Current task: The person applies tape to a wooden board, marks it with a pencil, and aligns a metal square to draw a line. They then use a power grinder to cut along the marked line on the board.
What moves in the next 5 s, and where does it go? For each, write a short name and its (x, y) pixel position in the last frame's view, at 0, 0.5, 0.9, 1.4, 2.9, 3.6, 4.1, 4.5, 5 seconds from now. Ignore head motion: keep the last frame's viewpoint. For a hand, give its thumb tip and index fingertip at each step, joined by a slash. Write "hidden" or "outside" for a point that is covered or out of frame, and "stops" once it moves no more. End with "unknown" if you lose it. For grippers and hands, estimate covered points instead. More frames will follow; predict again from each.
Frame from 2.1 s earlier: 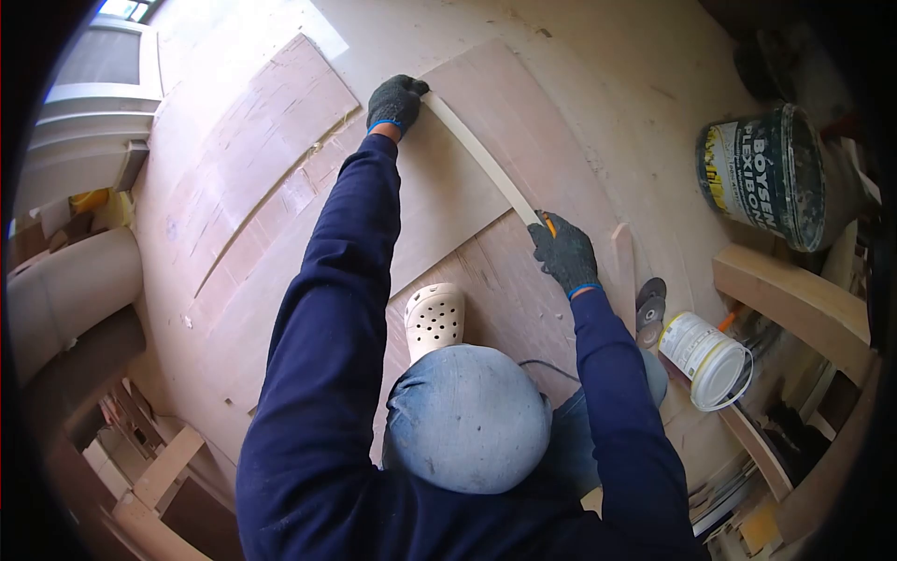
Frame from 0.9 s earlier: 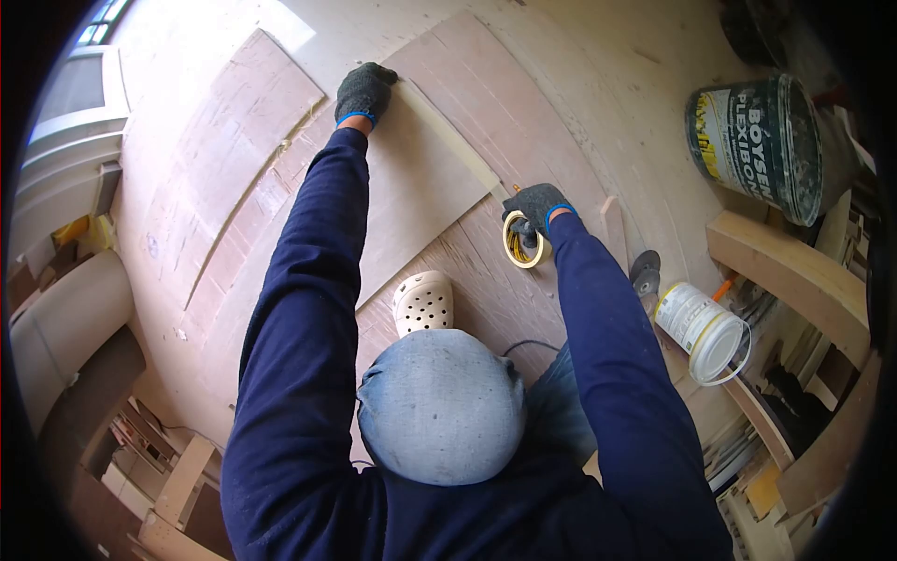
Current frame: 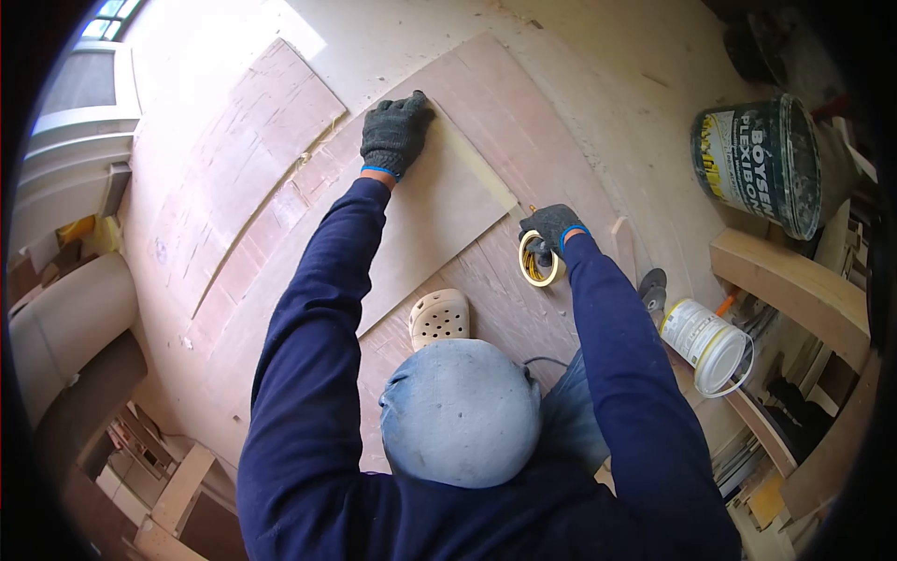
roll of masking tape: (540, 258) (538, 258) (538, 259) (538, 268) (544, 277) (544, 278) (535, 280) (504, 306) (608, 345)
orange pencil: (533, 210) (534, 209) (536, 211) (543, 219) (544, 229) (543, 230) (540, 233) (582, 264) (642, 313)
left hand: (426, 112)/(423, 98) (441, 112)/(432, 108) (432, 106)/(428, 107) (434, 112)/(435, 112) (439, 106)/(427, 115) (441, 143)/(433, 133) (533, 223)/(521, 182) (534, 224)/(525, 185) (526, 238)/(513, 193)
right hand: (530, 240)/(528, 234) (532, 247)/(530, 240) (531, 248)/(528, 240) (528, 249)/(530, 244) (535, 258)/(534, 252) (536, 255)/(535, 251) (531, 260)/(529, 254) (507, 291)/(507, 278) (626, 312)/(615, 312)

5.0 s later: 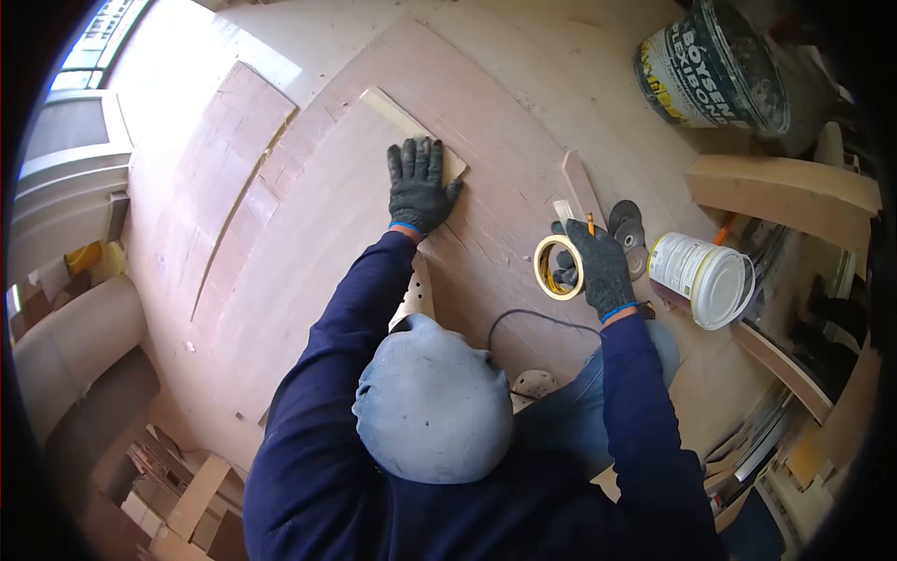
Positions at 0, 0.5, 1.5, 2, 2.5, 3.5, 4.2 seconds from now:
roll of masking tape: (559, 266) (557, 263) (575, 201) (576, 257) (615, 295) (589, 345) (576, 451)
orange pencil: (590, 224) (603, 266) (582, 222) (612, 279) (656, 327) (772, 518) outside
left hand: (461, 180)/(438, 140) (467, 174)/(437, 141) (409, 99)/(374, 77) (353, 350)/(320, 332) (321, 511)/(317, 496) outside/(750, 498) outside/(692, 553)
right hand: (570, 226)/(560, 230) (587, 268)/(579, 260) (591, 230)/(585, 206) (611, 281)/(606, 258) (633, 337)/(654, 323) (772, 523)/(753, 519) outside

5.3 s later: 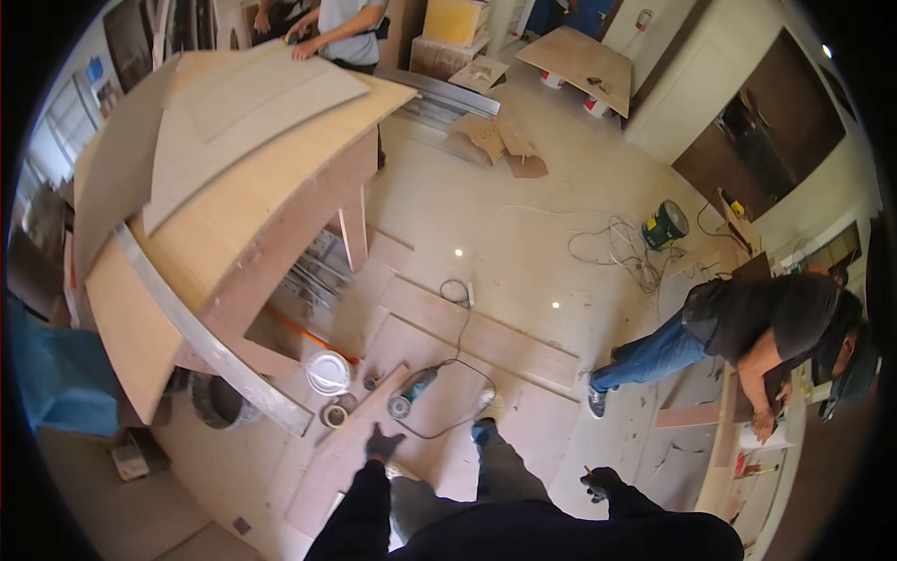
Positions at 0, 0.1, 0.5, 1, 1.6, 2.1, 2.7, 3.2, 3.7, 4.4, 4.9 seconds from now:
orange pencil: (587, 471) (578, 477) (606, 432) (639, 351) hidden hidden (651, 139) (641, 116) hidden hidden hidden
left hand: (406, 437)/(373, 422) (423, 446)/(393, 427) (407, 430)/(381, 420) (497, 353)/(478, 344) (573, 218)/(555, 215) (608, 140)/(597, 140) (579, 147)/(569, 150) (578, 80)/(571, 82) (601, 109)/(599, 110) (622, 101)/(619, 102) (634, 137)/(634, 144)
right hand: (583, 478)/(585, 483) (574, 483)/(575, 489) (601, 437)/(600, 441) (633, 354)/(635, 359) (654, 275)/(654, 280) (662, 232)/(662, 236) (648, 140)/(648, 142) (639, 118)/(642, 118) (621, 104)/(622, 103) (611, 92)/(614, 93) (616, 89)/(619, 91)

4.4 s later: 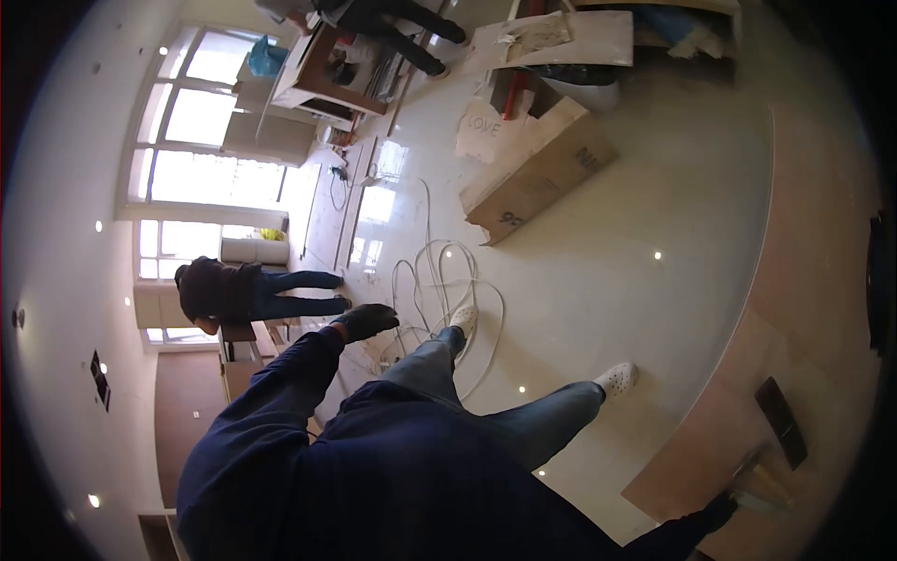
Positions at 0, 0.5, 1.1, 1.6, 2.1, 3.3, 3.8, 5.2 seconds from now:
orange pencil: hidden hidden hidden (287, 168) (253, 174) (285, 171) (316, 167) (319, 166)
metal try square: (757, 502) (626, 382) (399, 206) (286, 180) (251, 179) (284, 172) (312, 166) (312, 165)
left hand: (389, 329)/(397, 322) (360, 328)/(364, 329) (284, 245)/(293, 247) (296, 277)/(300, 278) (261, 221)/(265, 223) (286, 173)/(288, 174) (310, 170)/(309, 168) (314, 167)/(312, 167)
right hand: (734, 491)/(732, 501) (613, 455)/(611, 472) (395, 186)/(403, 194) (286, 172)/(289, 172) (252, 179)/(255, 180) (285, 173)/(284, 175) (315, 169)/(315, 170) (317, 167)/(318, 170)

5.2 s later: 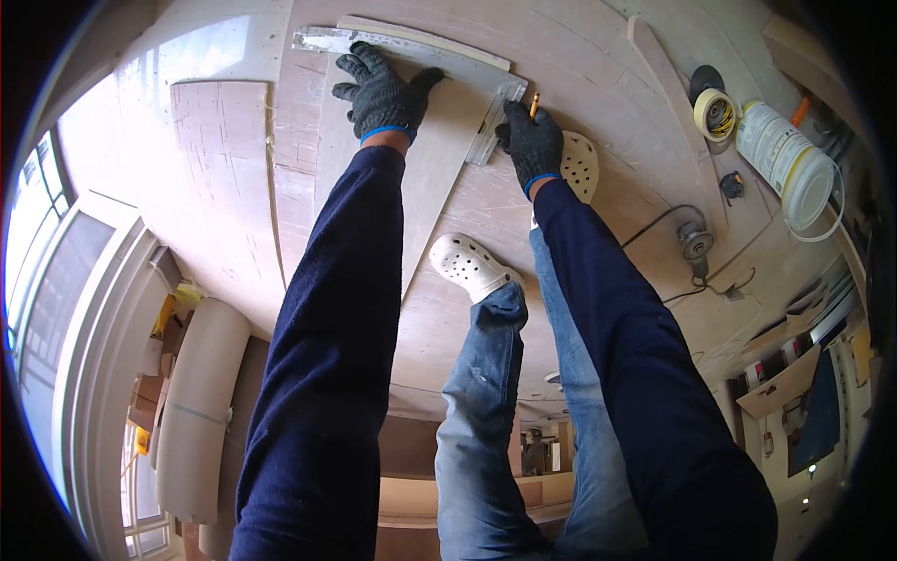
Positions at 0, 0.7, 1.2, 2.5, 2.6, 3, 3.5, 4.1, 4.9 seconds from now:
orange pencil: (534, 105) (532, 104) (543, 106) (544, 103) (529, 128) (490, 97) (432, 58) (356, 20) (457, 37)
metal try square: (428, 59) (430, 59) (422, 58) hidden hidden (428, 58) (414, 50) (325, 39) (394, 43)
left hand: (441, 72)/(354, 47) (456, 73)/(369, 33) (455, 75)/(354, 40) unknown
right hand: (509, 101)/(505, 117) (508, 102)/(506, 120) (517, 101)/(510, 119) (538, 87)/(526, 97) (531, 114)/(516, 119) unknown

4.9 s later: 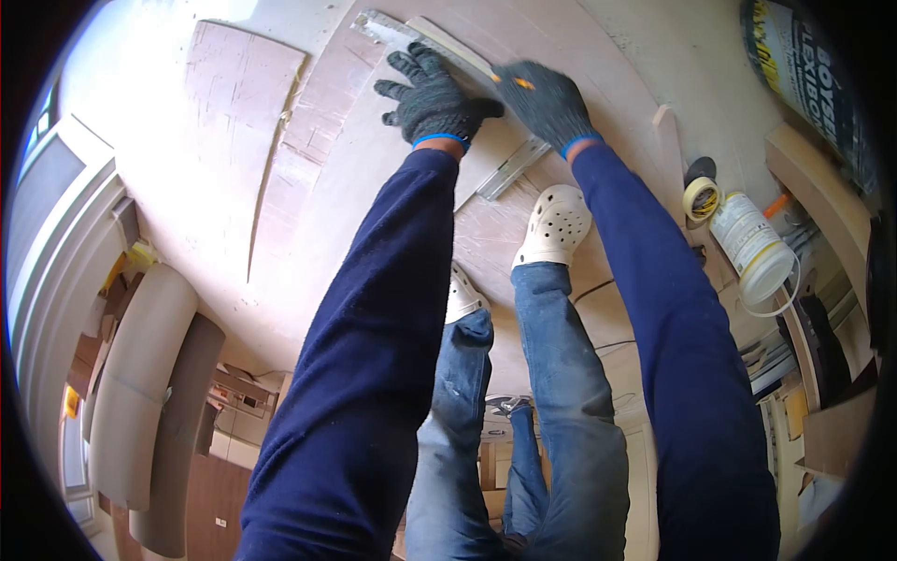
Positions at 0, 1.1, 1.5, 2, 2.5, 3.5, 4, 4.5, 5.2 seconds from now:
orange pencil: (520, 81) hidden hidden hidden (764, 284) (764, 284) (764, 284) hidden hidden
metal try square: (462, 66) (694, 160) (773, 258) (659, 305) (565, 448) outside outside outside outside
left hand: (499, 107)/(413, 45) (427, 247)/(377, 204) (444, 339)/(405, 301) (672, 331)/(679, 293) (603, 436)/(597, 407) outside outside (669, 532)/(678, 521) (705, 461)/(708, 459)
right hand: (500, 84)/(504, 73) (687, 238)/(680, 237) (754, 298)/(740, 300) (701, 341)/(704, 337) (749, 334)/(753, 325) (535, 520)/(529, 518) outside outside (657, 560)/(661, 555)

